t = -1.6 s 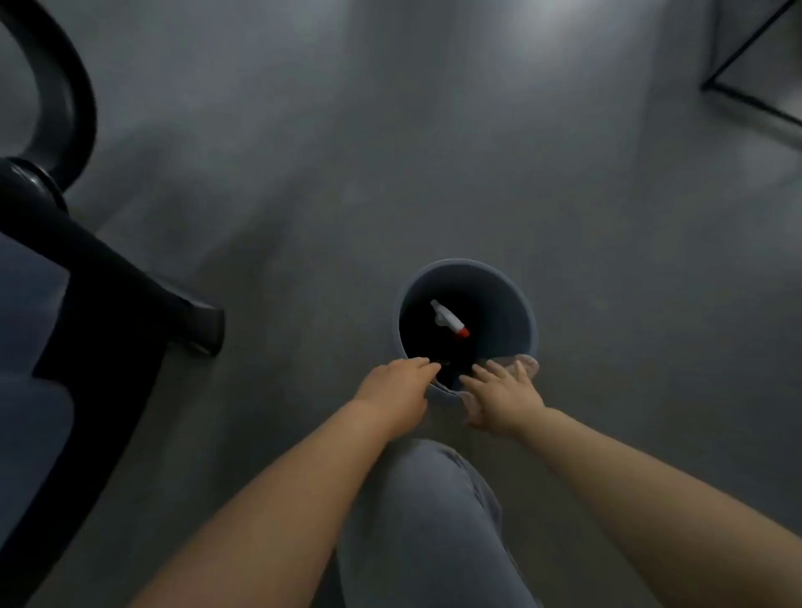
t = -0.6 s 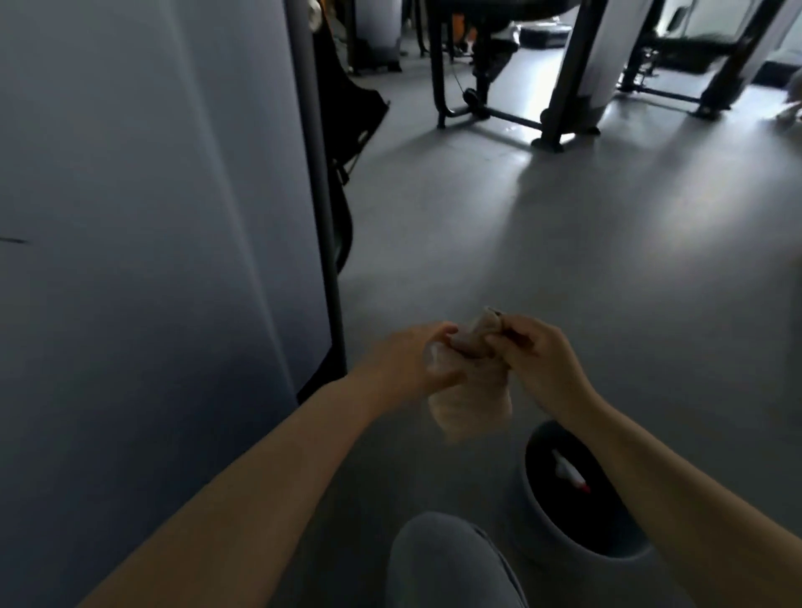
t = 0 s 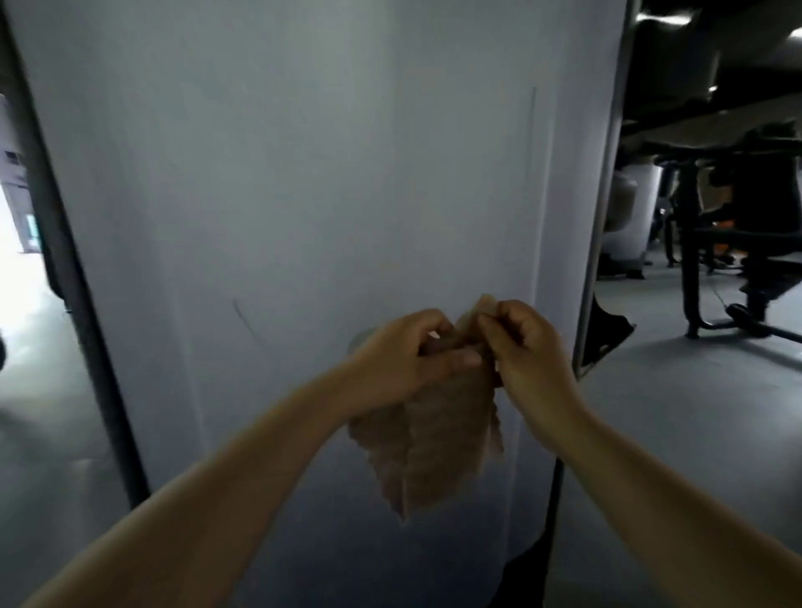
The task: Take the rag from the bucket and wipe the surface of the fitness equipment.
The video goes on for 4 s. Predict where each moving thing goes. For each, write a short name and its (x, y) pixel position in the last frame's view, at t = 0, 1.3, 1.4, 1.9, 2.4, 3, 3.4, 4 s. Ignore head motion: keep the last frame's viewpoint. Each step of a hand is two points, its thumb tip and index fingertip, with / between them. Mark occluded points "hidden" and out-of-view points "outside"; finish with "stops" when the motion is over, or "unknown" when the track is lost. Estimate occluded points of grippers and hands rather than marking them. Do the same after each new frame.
pinkish-brown cleaning rag: (432, 420) outside outside outside outside outside outside outside
left hand: (479, 357)/(456, 350) outside outside (52, 7)/outside (72, 49)/(58, 20) (49, 36)/outside (50, 47)/outside outside
right hand: (477, 316)/(471, 331) outside outside (53, 5)/outside outside outside outside outside

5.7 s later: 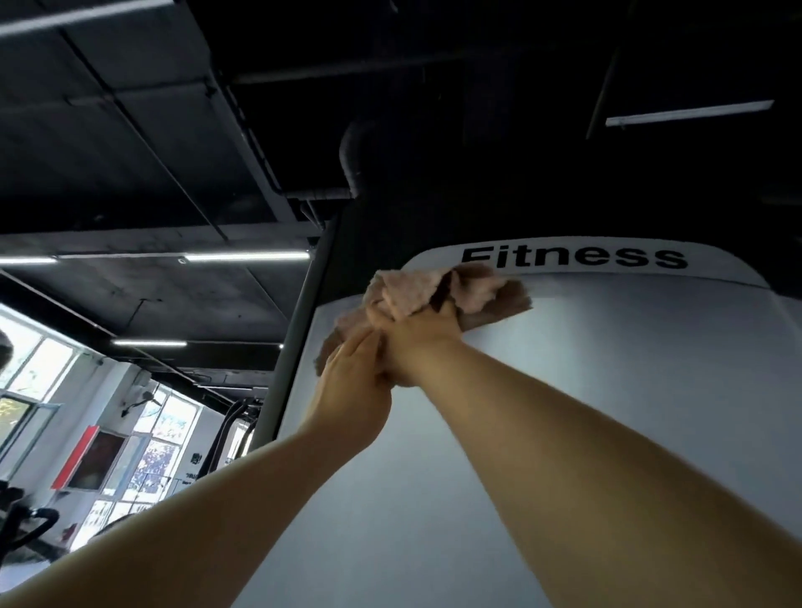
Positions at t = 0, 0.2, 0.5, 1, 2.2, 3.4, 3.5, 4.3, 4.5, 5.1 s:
pinkish-brown cleaning rag: (420, 301) (450, 288) (639, 301) (484, 401) (536, 323) (672, 308) (686, 313) (725, 317) outside (786, 320)
left hand: (381, 365)/(381, 326) (411, 341)/(427, 340) (442, 373)/(421, 315) (395, 416)/(414, 397) (462, 379)/(439, 322) (633, 409)/(586, 320) (646, 423)/(596, 310) (645, 457)/(601, 291) (641, 455)/(592, 311) (752, 472)/(712, 317)
right hand: (370, 350)/(370, 289) (410, 329)/(407, 272) (586, 305)/(596, 261) (429, 432)/(414, 384) (463, 360)/(468, 298) (599, 313)/(617, 260) (615, 318)/(634, 266) (645, 315)/(659, 264) (739, 415)/(778, 348) (710, 327)/(748, 268)

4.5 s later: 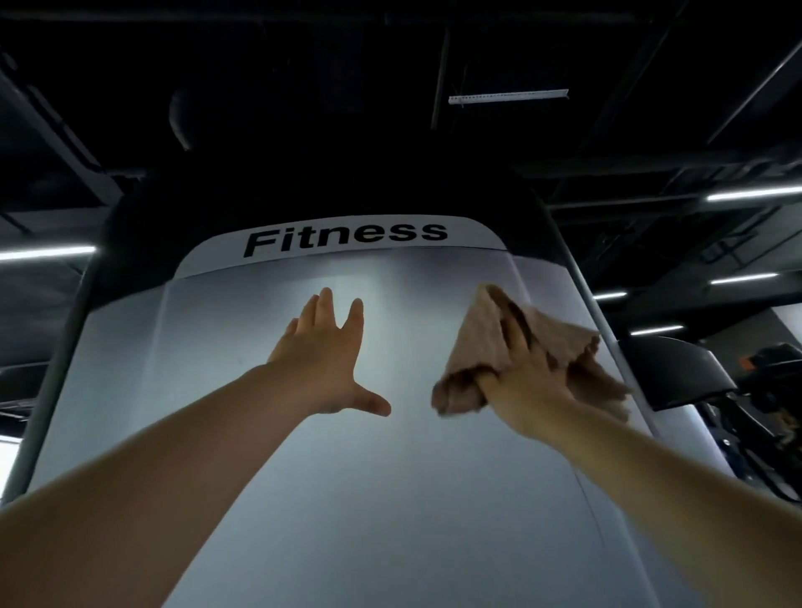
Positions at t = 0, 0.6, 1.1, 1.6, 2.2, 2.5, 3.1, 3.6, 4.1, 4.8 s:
pinkish-brown cleaning rag: (526, 353) (511, 277) (549, 299) (584, 319) (553, 386) (571, 407) (610, 367) (615, 457) (492, 334) (448, 419)
left hand: (395, 409)/(360, 287) (475, 403)/(452, 282) (472, 406)/(452, 293) (469, 406)/(450, 294) (472, 416)/(455, 305) (471, 415)/(452, 307) (474, 414)/(454, 303) (475, 413)/(454, 302) (383, 318)/(412, 324) (415, 390)/(402, 361)
right hand: (471, 359)/(498, 301) (462, 289)/(488, 237) unknown

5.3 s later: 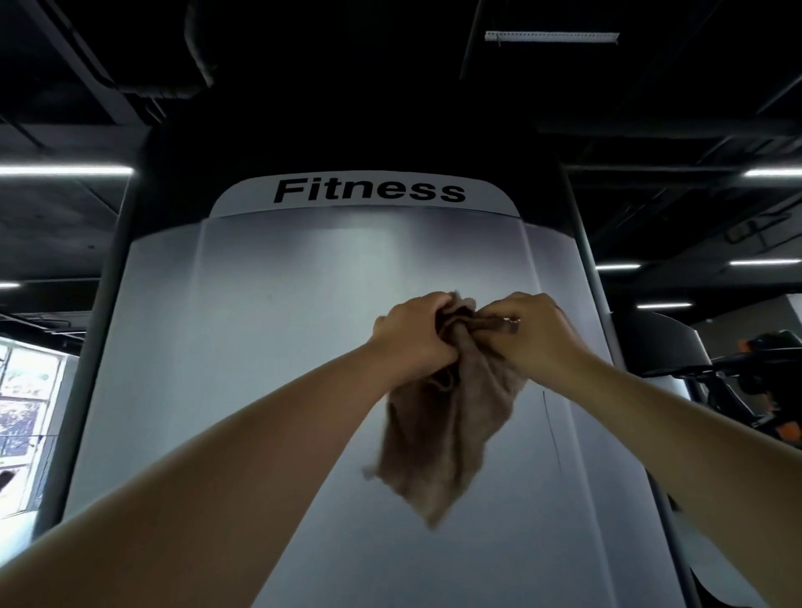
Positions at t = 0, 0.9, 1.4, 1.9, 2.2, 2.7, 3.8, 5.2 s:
pinkish-brown cleaning rag: (445, 401) (452, 513) (384, 392) (455, 443) (418, 383) (494, 341) (322, 310) (236, 394)
left hand: (452, 342)/(461, 310) (469, 371)/(472, 372) (361, 313)/(377, 267) (429, 324)/(445, 307) (475, 401)/(467, 324) (546, 365)/(561, 309) (375, 299)/(351, 243) (289, 360)/(265, 307)
right hand: (468, 324)/(462, 317) (407, 343)/(430, 315) (412, 450)/(395, 396) (463, 368)/(447, 366) (479, 338)/(475, 321) (554, 361)/(550, 336) (401, 361)/(418, 322) (335, 396)/(371, 377)

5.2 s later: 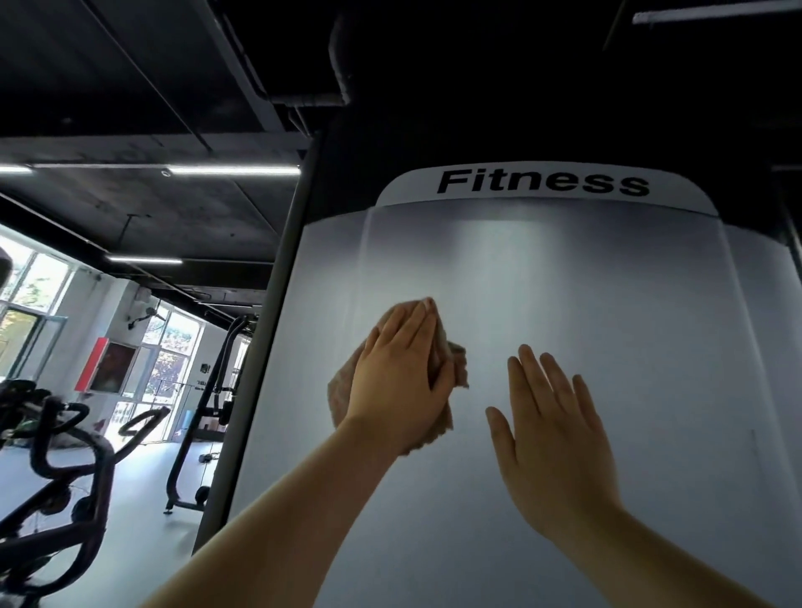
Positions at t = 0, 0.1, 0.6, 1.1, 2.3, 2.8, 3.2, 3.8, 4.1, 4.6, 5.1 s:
pinkish-brown cleaning rag: (399, 374) (397, 378) (452, 402) (352, 386) (265, 490) (248, 602) (322, 445) (403, 404) (455, 552) (523, 424) (579, 543)
left hand: (451, 348)/(429, 294) (453, 351)/(429, 294) (524, 439)/(524, 359) (384, 357)/(351, 314) (294, 434)/(260, 400) (276, 551)/(237, 502) (368, 411)/(326, 366) (462, 386)/(425, 336) (543, 575)/(520, 492) (606, 428)/(580, 360) (619, 575)/(607, 459)
right hand: (500, 391)/(527, 379) (500, 390)/(527, 380) (507, 397)/(522, 349) (433, 432)/(458, 404) (401, 460)/(428, 400) (400, 457)/(426, 396) (412, 463)/(426, 418) (543, 497)/(546, 447) (549, 564)/(549, 502) (635, 527)/(647, 461) (604, 601)/(612, 502)

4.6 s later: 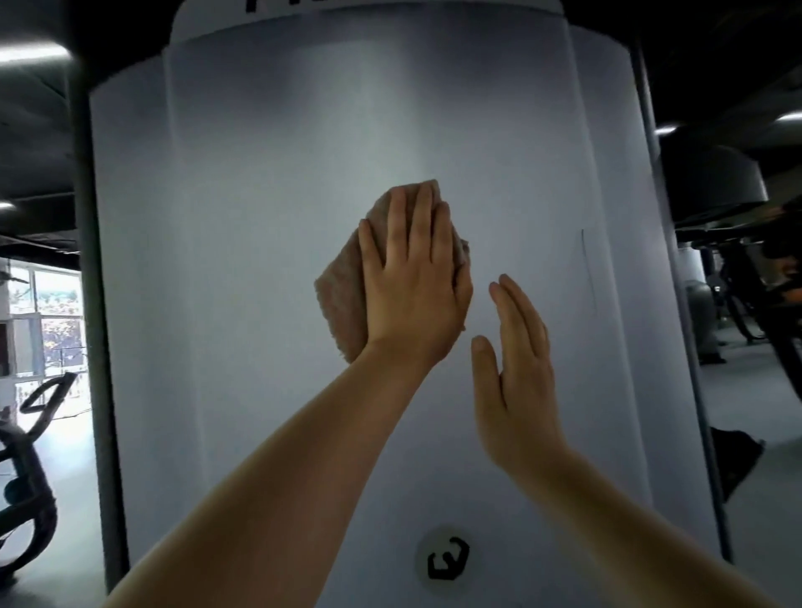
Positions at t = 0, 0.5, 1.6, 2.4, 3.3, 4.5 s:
pinkish-brown cleaning rag: (391, 273) (434, 356) (530, 248) (595, 348) (606, 358) (651, 363)
left hand: (463, 258)/(436, 197) (471, 372)/(459, 282) (457, 259)/(482, 229) (499, 269)/(490, 242) (504, 270)/(490, 241) (506, 270)/(491, 238)
right hand: (479, 330)/(492, 275) (441, 391)/(460, 315) (499, 233)/(517, 172) (576, 318)/(602, 262) (579, 320)/(600, 261) (642, 331)/(660, 284)

